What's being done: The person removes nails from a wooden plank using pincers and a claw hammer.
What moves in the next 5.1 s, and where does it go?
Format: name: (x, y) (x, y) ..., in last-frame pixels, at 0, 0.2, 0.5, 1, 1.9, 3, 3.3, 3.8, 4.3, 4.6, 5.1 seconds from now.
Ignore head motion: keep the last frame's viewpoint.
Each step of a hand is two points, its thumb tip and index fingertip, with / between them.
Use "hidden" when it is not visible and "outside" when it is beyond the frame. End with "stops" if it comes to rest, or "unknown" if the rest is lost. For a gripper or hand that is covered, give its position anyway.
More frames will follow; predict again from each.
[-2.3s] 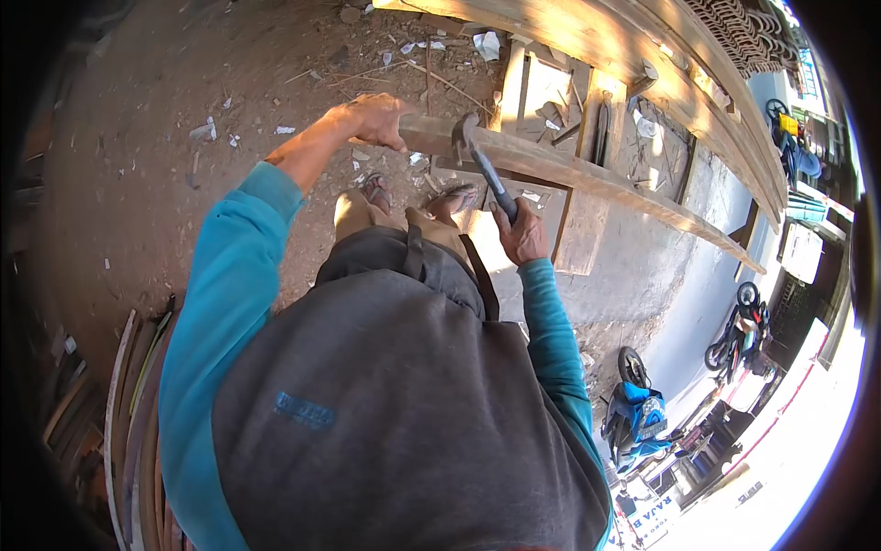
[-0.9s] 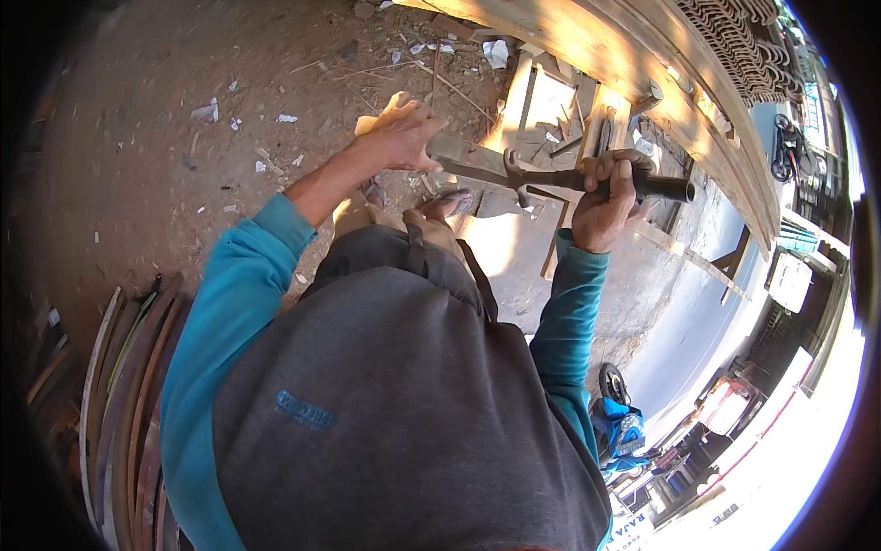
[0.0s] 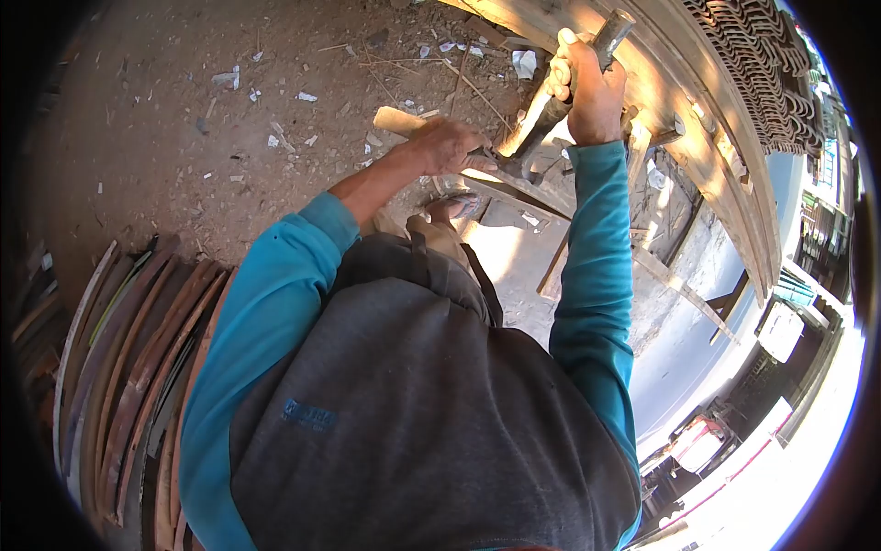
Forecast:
claw hammer with black handle: (553, 110) (557, 117) (589, 147) (516, 227) (488, 230) (627, 202) (578, 249) (520, 240) (510, 226) (505, 228) (492, 241)
long narrow wooden plank: (557, 204) (556, 202) (602, 227) (591, 218) (584, 213) (578, 206) (595, 219) (596, 223) (582, 213) stops
left hand: (486, 172)/(483, 144) (488, 170)/(485, 146) (492, 169)/(487, 147) (487, 170)/(486, 147) (487, 172)/(486, 147) (478, 167)/(489, 137) (475, 174)/(486, 144) (444, 159)/(459, 127) (437, 157)/(436, 128) (444, 159)/(444, 130) (434, 165)/(436, 137)
right hand: (566, 35)/(566, 48) (564, 52)/(563, 67) (565, 117)/(570, 123) (482, 205)/(504, 206) (444, 247)/(462, 244) (699, 224)/(670, 188) (616, 313)/(601, 280) (524, 277)/(517, 254) (485, 254)/(486, 258) (481, 256)/(484, 268) (463, 268)/(474, 275)

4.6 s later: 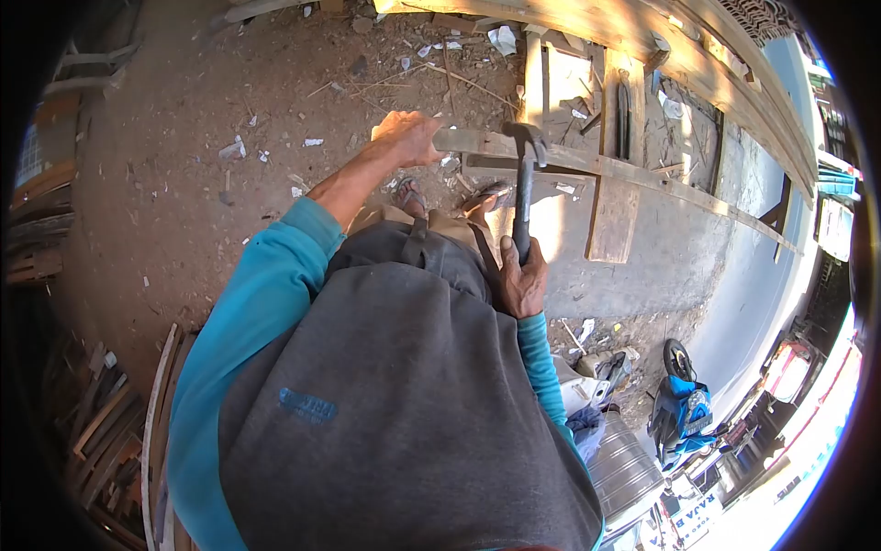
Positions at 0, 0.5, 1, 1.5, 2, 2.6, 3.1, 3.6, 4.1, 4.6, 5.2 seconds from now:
claw hammer with black handle: (523, 204) (515, 220) (581, 191) (604, 175) (569, 203) (589, 168) (538, 122) (507, 86) (551, 104) (489, 212) (583, 132)
long narrow wooden plank: (595, 164) (596, 164) (609, 173) (594, 173) (603, 170) (586, 159) (573, 160) (574, 156) (619, 171) (594, 162) (633, 175)
left hand: (447, 156)/(438, 130) (440, 165)/(433, 139) (429, 158)/(439, 134) (430, 158)/(441, 133) (437, 158)/(440, 125) (450, 157)/(449, 124) (479, 162)/(468, 127) (493, 154)/(473, 123) (492, 153)/(475, 127) (489, 153)/(474, 126) (477, 158)/(474, 123)
right hand: (507, 237)/(517, 249) (493, 255)/(509, 258) (555, 217)/(557, 225) (583, 205)/(582, 217) (569, 233)/(567, 206) (603, 174)/(608, 150) (531, 50)/(542, 66) (480, 14)/(491, 29) (513, 87)/(527, 91) (449, 209)/(465, 200) (599, 72)/(600, 83)

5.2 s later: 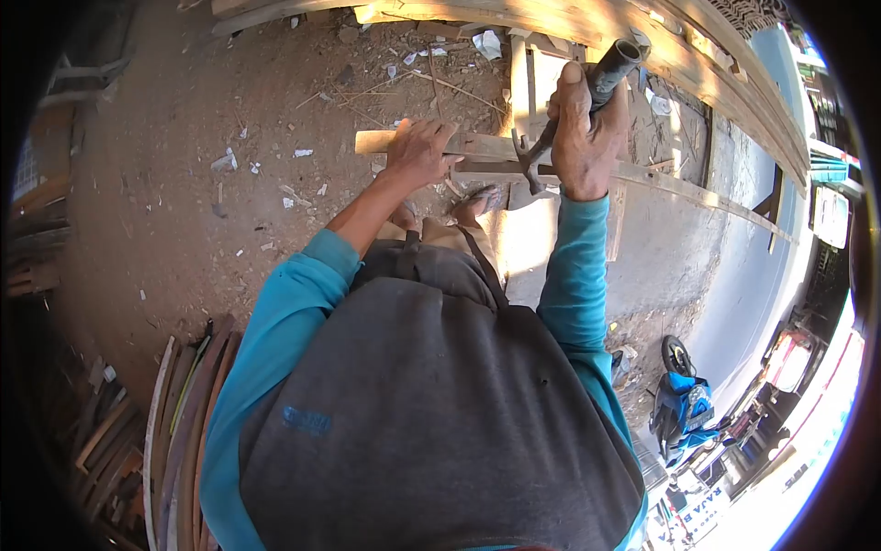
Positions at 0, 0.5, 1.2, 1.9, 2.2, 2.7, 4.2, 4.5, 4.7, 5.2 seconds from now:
claw hammer with black handle: (553, 127) (532, 129) (542, 117) (557, 144) (557, 157) (541, 152) (519, 128) (525, 113) (531, 123) (400, 44)
long narrow wooden plank: (617, 171) (586, 162) (628, 166) (628, 166) (628, 166) (628, 166) (600, 175) (609, 175) (611, 176) (589, 172)
left hand: (459, 162)/(454, 127) (472, 169)/(464, 127) (478, 178)/(466, 179) (492, 158)/(489, 178) (498, 163)/(484, 176) (443, 167)/(438, 119) (405, 181)/(416, 156) (399, 179)/(409, 159) (406, 183)/(417, 153) (403, 175)/(410, 158)
right hand: (564, 65)/(569, 78) (543, 72)/(528, 82) (591, 41)/(569, 66) (627, 106)/(615, 123) (627, 139)/(616, 150) (609, 141)/(594, 145) (543, 38)/(542, 66) (569, 35)/(554, 59) (589, 48)/(569, 69) (351, 39)/(402, 48)

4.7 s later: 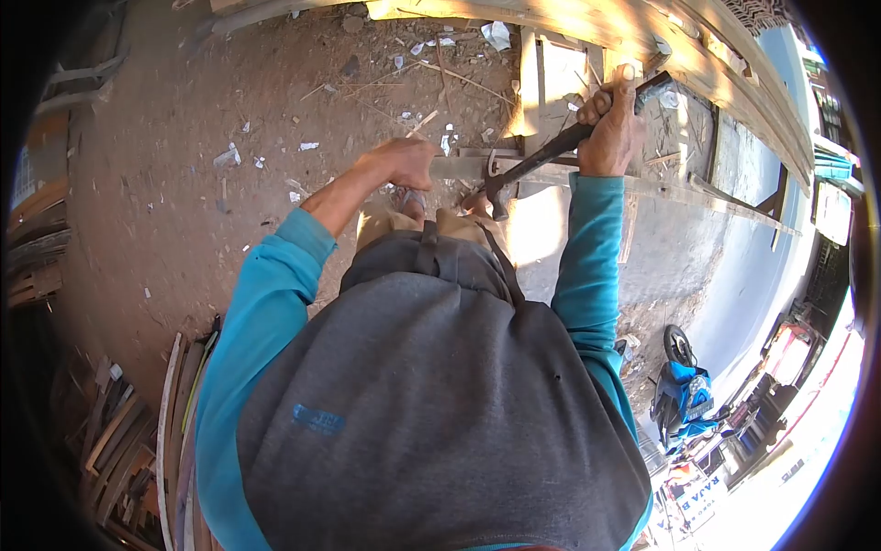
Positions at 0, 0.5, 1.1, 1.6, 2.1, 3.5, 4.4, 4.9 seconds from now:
claw hammer with black handle: (562, 143) (432, 56) (641, 203) (589, 262) (559, 237) (554, 238) (606, 254) (582, 250)
long narrow wooden plank: (628, 185) (606, 181) (602, 179) (630, 186) (609, 183) (608, 183) (588, 196) (584, 191)
right hand: (626, 72)/(602, 89) (378, 50)/(433, 60) (746, 263)/(696, 197) (621, 299)/(595, 256) (546, 257)/(541, 255) (533, 262)/(542, 270) (570, 267)/(565, 278) (551, 268)/(552, 280)

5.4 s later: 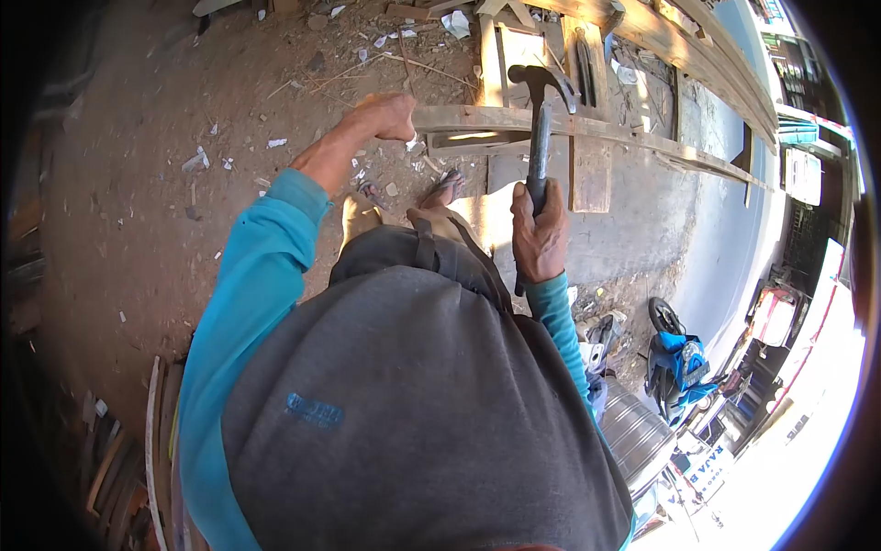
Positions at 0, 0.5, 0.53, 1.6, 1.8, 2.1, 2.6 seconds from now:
claw hammer with black handle: (538, 165) (696, 238) (670, 250) (641, 213) (646, 210) (608, 228) (592, 243)
long narrow wooden plank: (585, 127) (581, 127) (581, 126) (627, 134) (629, 136) (658, 143) (688, 147)
left hand: (400, 132)/(401, 121) (401, 133)/(401, 117) (401, 133)/(401, 118) (426, 136)/(429, 113) (406, 140)/(409, 112) (468, 117)/(442, 78) (561, 124)/(559, 96)
right hand: (519, 185)/(530, 194) (625, 217)/(621, 190) (585, 202)/(586, 188) (649, 223)/(632, 200) (644, 214)/(636, 205) (604, 219)/(609, 216) (590, 238)/(584, 238)

